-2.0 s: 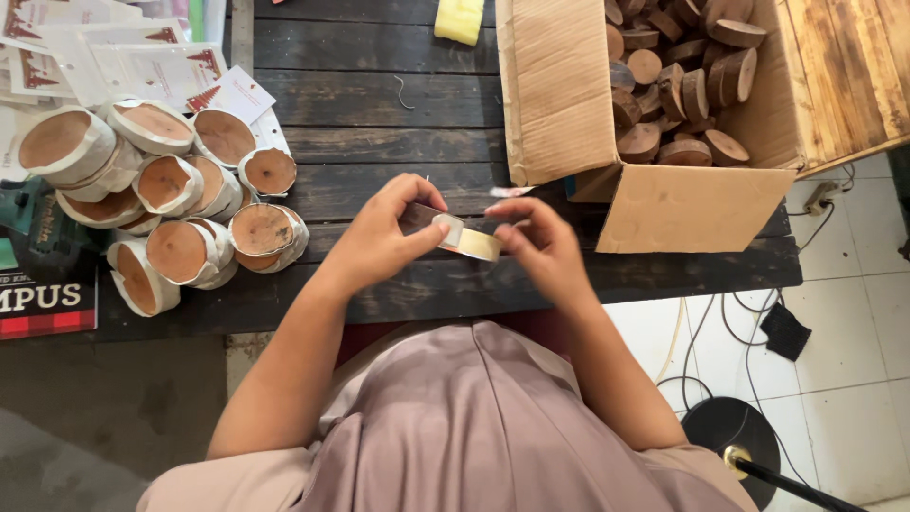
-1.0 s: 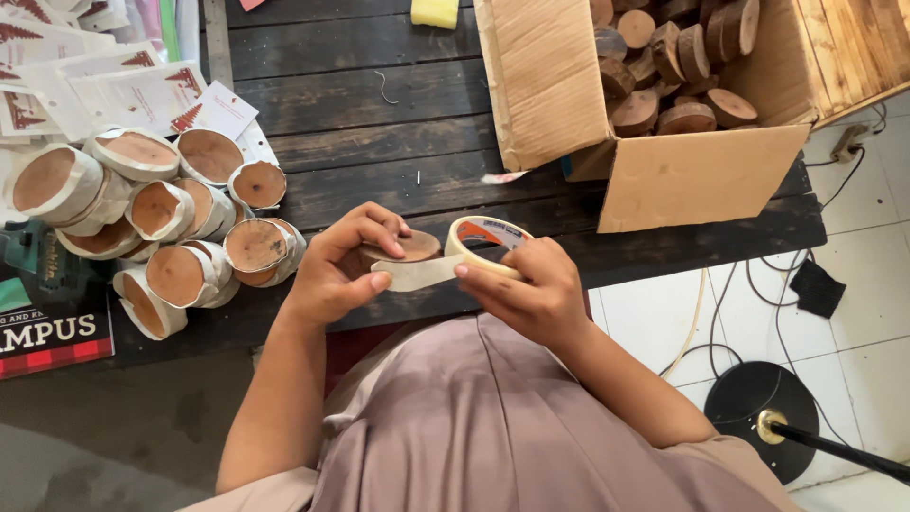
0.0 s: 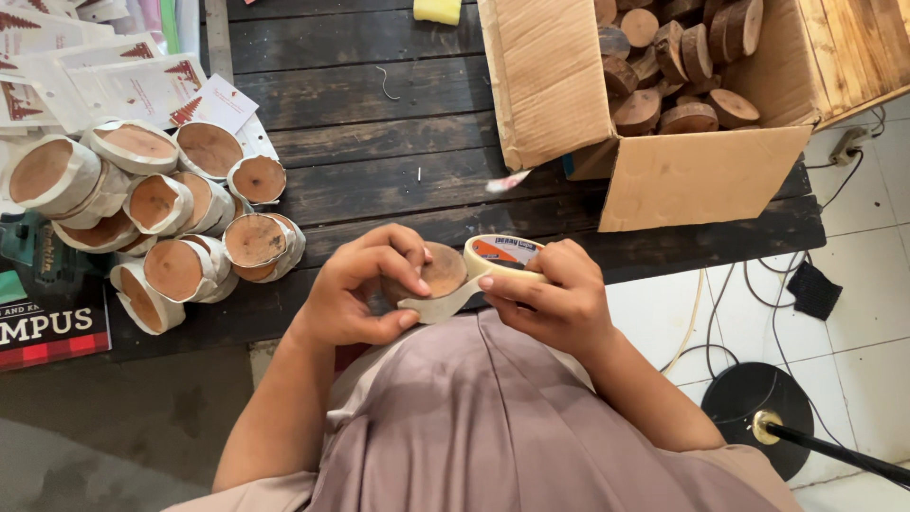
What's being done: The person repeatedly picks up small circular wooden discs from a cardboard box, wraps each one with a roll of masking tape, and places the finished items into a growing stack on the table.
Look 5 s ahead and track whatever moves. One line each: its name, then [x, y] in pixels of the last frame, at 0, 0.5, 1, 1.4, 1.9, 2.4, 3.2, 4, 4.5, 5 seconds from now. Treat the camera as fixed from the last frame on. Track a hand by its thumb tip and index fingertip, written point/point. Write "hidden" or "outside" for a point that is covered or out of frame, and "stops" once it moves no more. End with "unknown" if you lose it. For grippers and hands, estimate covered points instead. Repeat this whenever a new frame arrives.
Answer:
roll of masking tape: [505, 263] [519, 276] [506, 247] [507, 245] [527, 260] [530, 250] [515, 248] [533, 266] [539, 270] [551, 273]
round wooden disc: [429, 276] [449, 282] [453, 252] [449, 240] [441, 244] [461, 266] [451, 262] [453, 263] [441, 277] [445, 304]
left hand: [422, 319]/[422, 290] [431, 299]/[438, 277] [482, 299]/[474, 237] [431, 255]/[449, 224] [427, 256]/[440, 240] [444, 279]/[451, 267] [458, 285]/[448, 244] [457, 276]/[456, 266] [451, 301]/[438, 280] [451, 327]/[440, 314]
right hand: [494, 285]/[487, 285] [484, 290]/[496, 257] [486, 256]/[486, 233] [483, 258]/[478, 217] [520, 290]/[522, 265] [518, 275]/[522, 247] [485, 264]/[482, 233] [518, 291]/[529, 274] [546, 320]/[548, 259] [536, 313]/[543, 286]

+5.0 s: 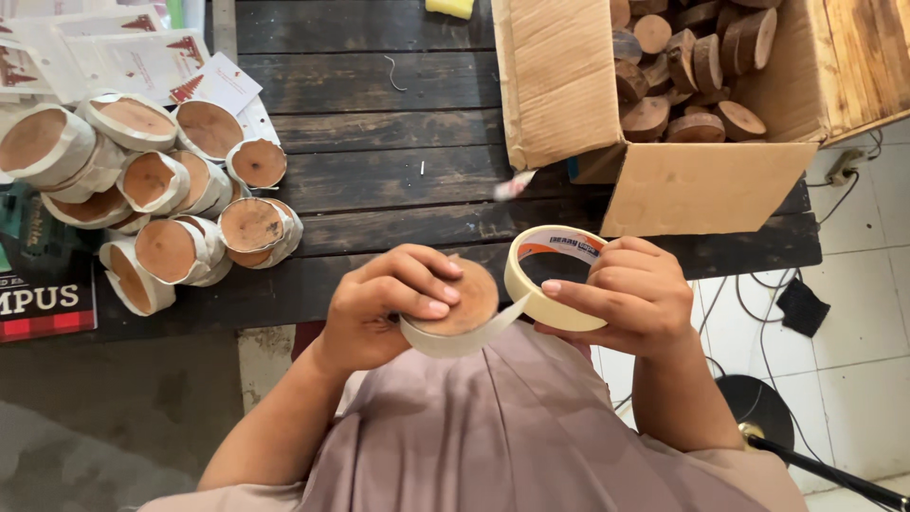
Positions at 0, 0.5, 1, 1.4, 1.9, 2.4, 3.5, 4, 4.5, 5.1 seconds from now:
roll of masking tape: [559, 277] [525, 272] [543, 237] [563, 263] [555, 265] [498, 238] [499, 224] [494, 214] [506, 203] [533, 202]
round wooden disc: [451, 303] [473, 320] [473, 260] [461, 254] [475, 286] [450, 239] [447, 234] [457, 227] [439, 233] [446, 256]
left hand: [455, 326]/[445, 313] [475, 337]/[469, 316] [494, 280]/[492, 238] [464, 271]/[475, 263] [483, 308]/[488, 301] [459, 251]/[449, 231] [461, 232]/[463, 227] [461, 224]/[463, 221] [449, 228]/[443, 223] [461, 274]/[471, 214]
right hand: [541, 317]/[550, 290] [510, 303]/[505, 270] [514, 258]/[505, 234] [526, 292]/[534, 267] [526, 289]/[525, 262] [484, 257]/[481, 229] [474, 226]/[476, 221] [468, 216]/[477, 212] [488, 204]/[489, 197] [511, 240]/[506, 219]

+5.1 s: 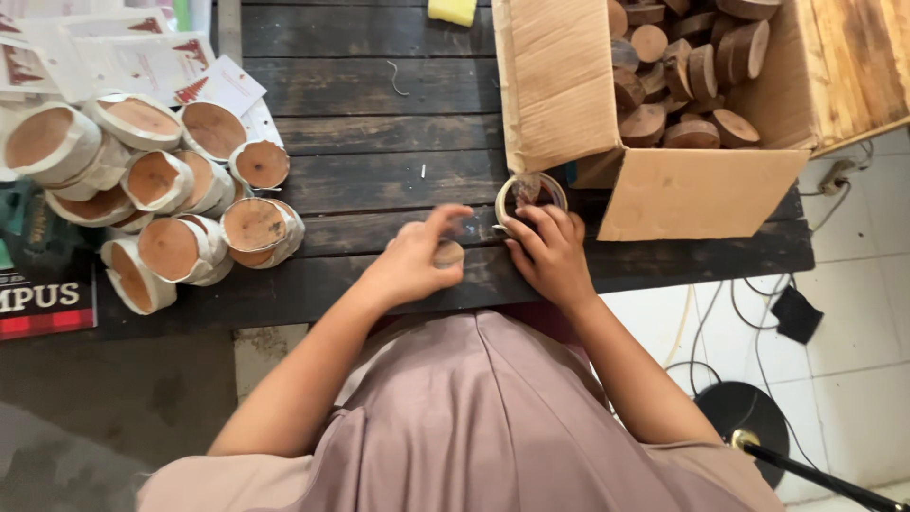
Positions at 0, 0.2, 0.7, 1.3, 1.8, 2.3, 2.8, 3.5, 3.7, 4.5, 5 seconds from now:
roll of masking tape: [530, 203] [528, 203] [530, 205] [530, 205] [530, 205] [530, 205] [530, 205] [514, 201] [507, 221] [502, 259] [497, 249]
round wooden disc: [445, 255] [426, 236] [348, 195] [257, 147] stops
round wooden disc: [749, 6] [749, 6] [749, 6] [749, 6] outside [684, 31] [477, 204] [441, 208] [445, 216] [432, 250] [447, 242]
left hand: [460, 273]/[470, 214] [432, 234]/[437, 205] [294, 169]/[270, 109] [455, 186]/[442, 116] [445, 158]/[430, 109] [443, 163]/[427, 113] [473, 239]/[453, 171] [442, 220]/[443, 189] [442, 226]/[450, 198] [457, 242]/[458, 245] [470, 247]/[466, 242]
right hand: [509, 241]/[504, 219] [527, 231]/[519, 210] [537, 227]/[534, 202] [539, 251]/[530, 241] outside [712, 44]/[712, 15] [478, 221]/[481, 164] [524, 206]/[519, 194] [516, 211]/[507, 206] [490, 288]/[531, 241] [473, 270]/[466, 222]

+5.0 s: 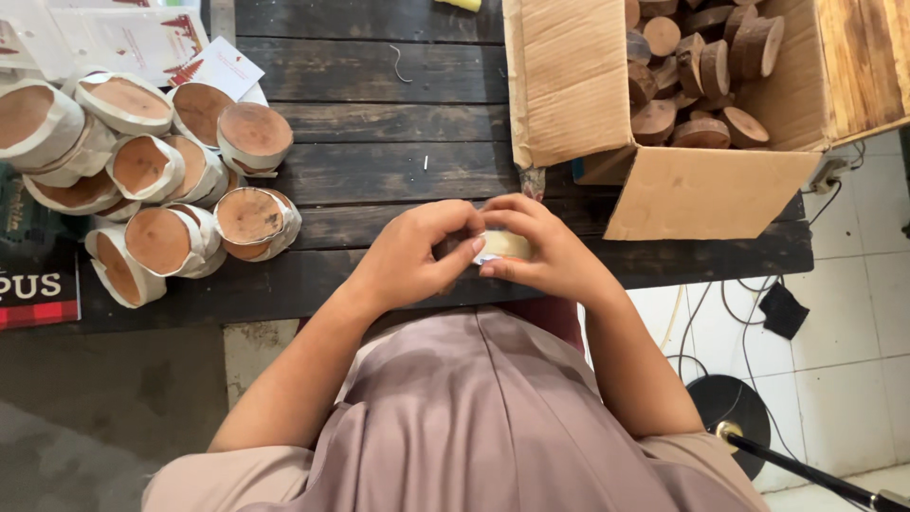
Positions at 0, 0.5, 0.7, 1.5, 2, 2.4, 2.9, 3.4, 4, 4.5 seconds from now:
roll of masking tape: [502, 249] [495, 254] [495, 283] [490, 289] [488, 291] [485, 265] [463, 261] [474, 273] [467, 280] [493, 284]
round wooden disc: [452, 242] [454, 192] [452, 212] [467, 232] [468, 235] [458, 235] [451, 227] [444, 218] [459, 243] [470, 240]
left hand: [478, 249]/[473, 244] [452, 211]/[480, 197] [440, 215]/[450, 149] [459, 256]/[485, 210] [479, 249]/[485, 216] [472, 235]/[476, 213] [469, 233]/[475, 213] [437, 232]/[406, 216] [455, 247]/[416, 228] [443, 218]/[470, 189]
right hand: [478, 271]/[471, 221] [499, 225]/[497, 221] [495, 253]/[493, 252] [482, 262]/[485, 268] [482, 263]/[485, 269] [467, 258]/[478, 224] [451, 262]/[473, 208] [478, 268]/[471, 265] [487, 271]/[477, 262] [502, 271]/[495, 240]

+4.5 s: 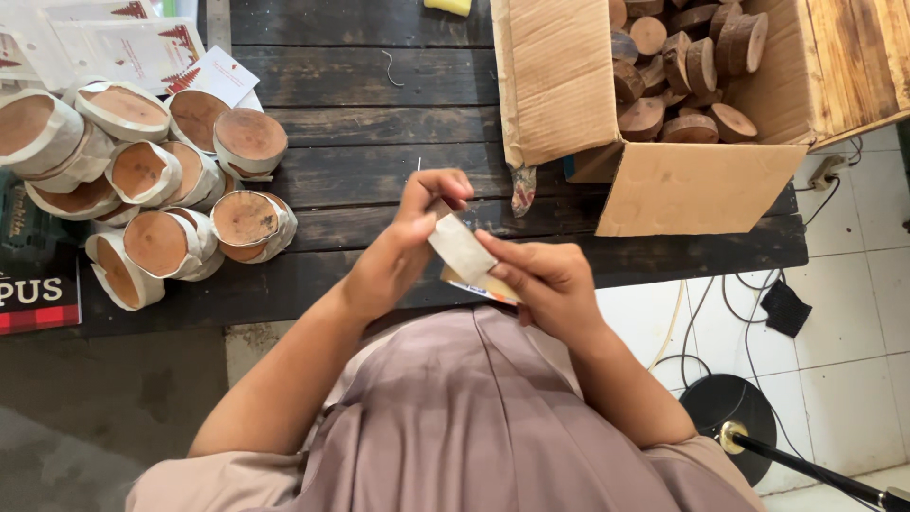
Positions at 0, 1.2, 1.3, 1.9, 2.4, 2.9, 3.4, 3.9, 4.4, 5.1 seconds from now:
roll of masking tape: [483, 283] [534, 311] [537, 317] [535, 347] [529, 309] [538, 269] [556, 285] [551, 305] [537, 300] [544, 270]
round wooden disc: [458, 239] [436, 269] [439, 273] [447, 333] [456, 291] [475, 275] [468, 272] [467, 311] [473, 323] [481, 271]
left hand: [430, 218]/[457, 189] [434, 288]/[441, 272] [433, 297]/[441, 283] [403, 357]/[413, 351] [452, 322]/[428, 276] [483, 288]/[497, 250] [446, 284]/[465, 280] [462, 331]/[457, 320] [466, 339]/[454, 324] [493, 277]/[516, 269]
right hand: [492, 269]/[484, 238] [524, 350]/[525, 313] [523, 352]/[521, 326] [519, 395]/[507, 370] [498, 345]/[524, 263] [506, 268]/[510, 254] [522, 333]/[531, 315] [548, 346]/[549, 335] [524, 330]/[527, 320] [510, 265]/[519, 253]

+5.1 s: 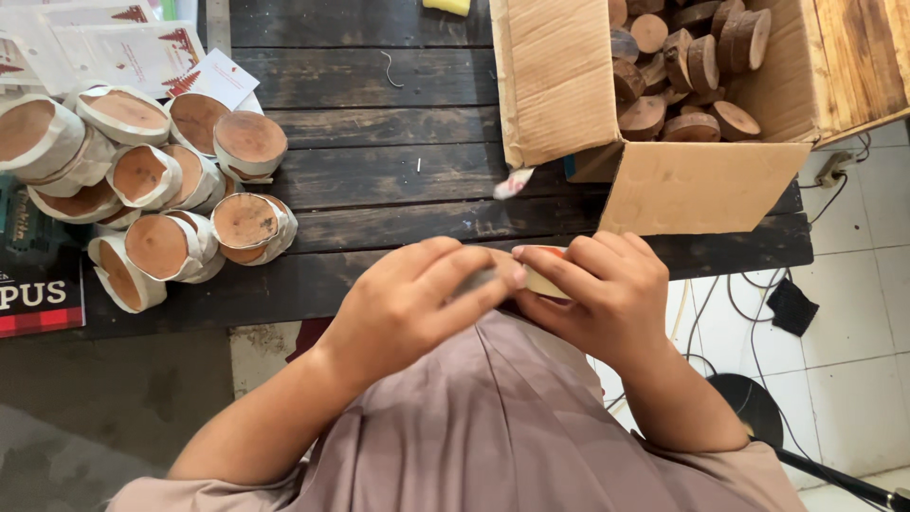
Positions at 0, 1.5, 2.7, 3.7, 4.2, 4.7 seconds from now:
roll of masking tape: [545, 272] [563, 317] [496, 237] [487, 227] [498, 232] [494, 208]
round wooden disc: [481, 273] [467, 336] [453, 237] [453, 224] stops
left hand: [493, 280]/[516, 272] [457, 345]/[454, 354] [463, 243]/[464, 229] [457, 225]/[456, 222] [458, 226]/[453, 218] [451, 236]/[460, 206]
right hand: [511, 267]/[520, 255] [558, 370]/[567, 361] [481, 258]/[480, 224] [462, 218]/[472, 221] [475, 225]/[473, 216] [481, 220]/[486, 214]

